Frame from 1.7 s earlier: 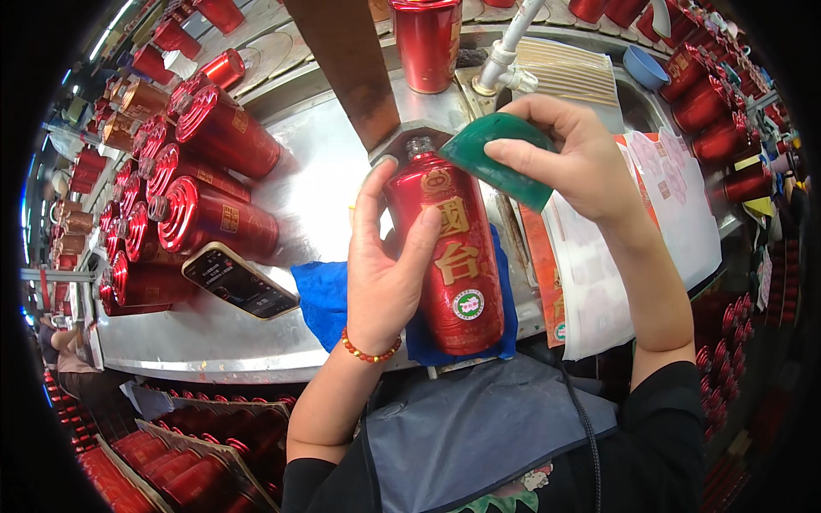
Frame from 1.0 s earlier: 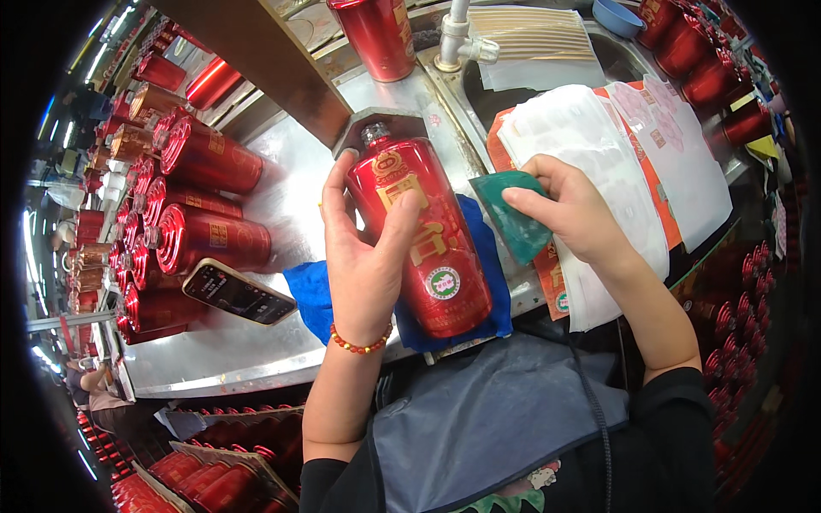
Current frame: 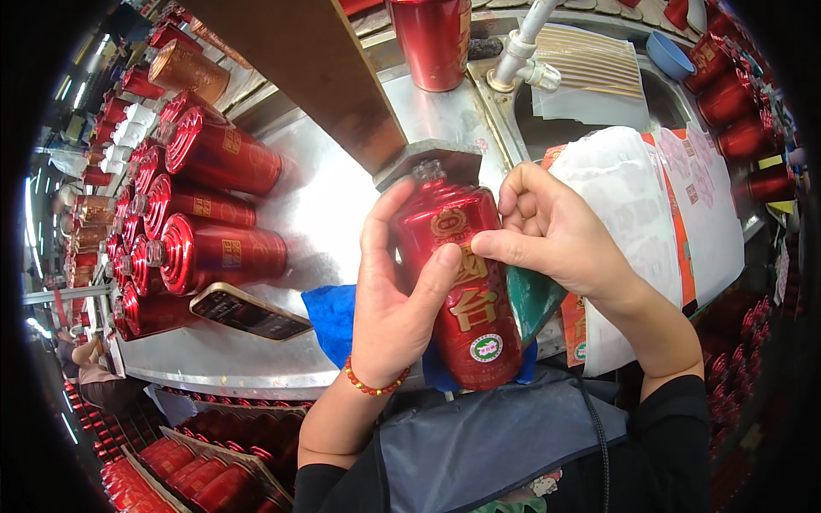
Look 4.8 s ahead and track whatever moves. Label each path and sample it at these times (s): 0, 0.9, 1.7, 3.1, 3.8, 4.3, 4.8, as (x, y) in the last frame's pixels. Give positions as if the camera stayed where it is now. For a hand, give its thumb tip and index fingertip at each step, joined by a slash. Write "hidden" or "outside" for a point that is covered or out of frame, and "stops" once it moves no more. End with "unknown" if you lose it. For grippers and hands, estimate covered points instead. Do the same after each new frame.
red bottle with gold characters and round sticker: (462, 280) (464, 279) (464, 280) (466, 279) (456, 278) (453, 276) (447, 273)
green plastic squeegee: (534, 292) (560, 244) (518, 239) (527, 223) (548, 250) (551, 300) (547, 341)
left hand: (455, 247)/(410, 184) (453, 252)/(407, 193) (483, 315)/(393, 211) (471, 309)/(392, 215) (463, 311)/(383, 221) (450, 321)/(384, 236) (485, 380)/(396, 270)
right hand: (477, 246)/(500, 213) (525, 161)/(496, 180) (526, 235)/(502, 214) (528, 229)/(523, 194) (532, 247)/(532, 235) (544, 295)/(543, 276) (501, 297)/(507, 316)

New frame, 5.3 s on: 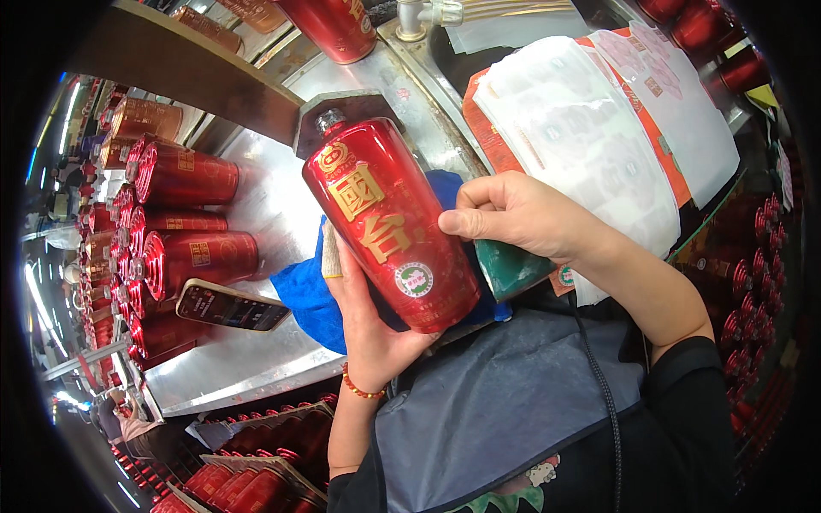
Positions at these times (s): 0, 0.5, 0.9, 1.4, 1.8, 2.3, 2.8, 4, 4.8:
red bottle with gold characters and round sticker: (390, 221) (392, 220) (395, 219) (393, 218) (393, 220) (395, 217) (403, 210) stops
green plastic squeegee: (512, 262) (519, 230) (505, 255) (468, 241) (513, 208) (512, 157) (503, 252) (483, 337) (462, 280)
left hand: (450, 310)/(350, 231) (451, 305)/(351, 227) (454, 306)/(349, 226) (457, 305)/(349, 223) (458, 306)/(354, 222) (461, 293)/(350, 209) (462, 287)/(341, 210) (466, 266)/(348, 212) (474, 275)/(348, 219)
right hand: (439, 217)/(466, 239) (457, 182)/(480, 212) (429, 227)/(476, 219) (468, 239)/(453, 192) (495, 217)/(489, 195) (516, 183)/(493, 167) (531, 260)/(503, 256) (514, 321)/(457, 316) (477, 290)/(435, 278)

